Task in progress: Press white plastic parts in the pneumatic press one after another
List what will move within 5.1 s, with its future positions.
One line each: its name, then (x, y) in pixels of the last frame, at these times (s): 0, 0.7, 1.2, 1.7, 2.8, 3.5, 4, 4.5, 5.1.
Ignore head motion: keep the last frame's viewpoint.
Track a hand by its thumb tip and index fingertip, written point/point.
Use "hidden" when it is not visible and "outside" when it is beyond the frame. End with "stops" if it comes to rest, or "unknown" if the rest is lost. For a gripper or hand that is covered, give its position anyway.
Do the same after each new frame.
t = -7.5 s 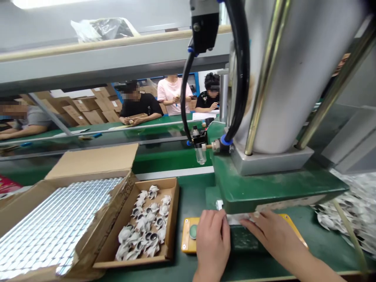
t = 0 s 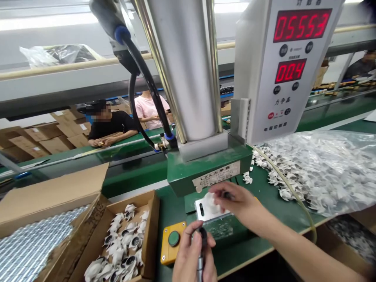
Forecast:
stack of metal rings: (201, 255) (217, 212) (183, 254) (173, 255) hidden (164, 249) (187, 276) outside (213, 209)
white plastic part: (247, 178) (253, 183) (214, 199) (210, 200) (206, 197) (206, 197) (201, 209) hidden hidden
left hand: (198, 231)/(202, 224) (208, 188)/(212, 192) (172, 229)/(179, 226) (163, 233)/(170, 232) (183, 246)/(180, 235) (159, 228)/(168, 213) (183, 245)/(197, 245) (181, 245)/(189, 245) (211, 188)/(215, 191)
right hand: (219, 197)/(213, 193) (253, 187)/(252, 178) (213, 204)/(210, 197) (214, 203)/(209, 198) (257, 215)/(248, 199) (235, 206)/(230, 188) (197, 215)/(194, 208) (143, 233)/(138, 224) (251, 173)/(244, 169)

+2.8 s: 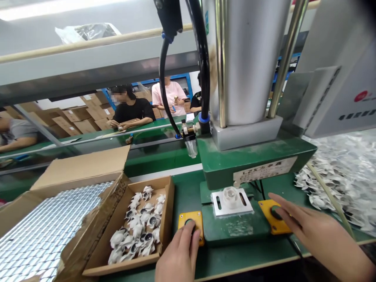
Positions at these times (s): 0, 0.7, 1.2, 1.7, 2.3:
stack of metal rings: hidden (184, 235) (207, 265) (203, 274) (235, 204)
white plastic part: (231, 195) (231, 195) (226, 203) hidden hidden
left hand: (199, 233)/(196, 222) (179, 214)/(187, 200) (203, 235)/(216, 236) (199, 232)/(205, 233) (234, 181)/(238, 185)
right hand: (283, 217)/(271, 198) (261, 205)/(253, 184) (219, 207)/(214, 200) (164, 216)/(158, 206) (274, 171)/(264, 166)

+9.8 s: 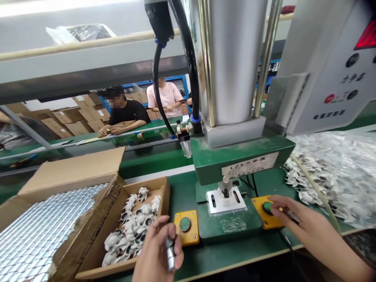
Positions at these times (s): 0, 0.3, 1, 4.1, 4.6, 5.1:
stack of metal rings: (170, 255) (193, 250) (205, 267) hidden hidden (215, 219)
white plastic part: (226, 188) (226, 188) (182, 204) hidden hidden hidden
white plastic part: hidden hidden hidden (247, 211) (222, 189) (227, 192)
left hand: (170, 224)/(171, 220) (189, 222)/(197, 220) (207, 263)/(199, 242) unknown
right hand: (276, 211)/(271, 202) (256, 197)/(250, 183) (172, 210)/(172, 200) (246, 218)/(241, 210) (230, 193)/(229, 201) (262, 213)/(255, 202)

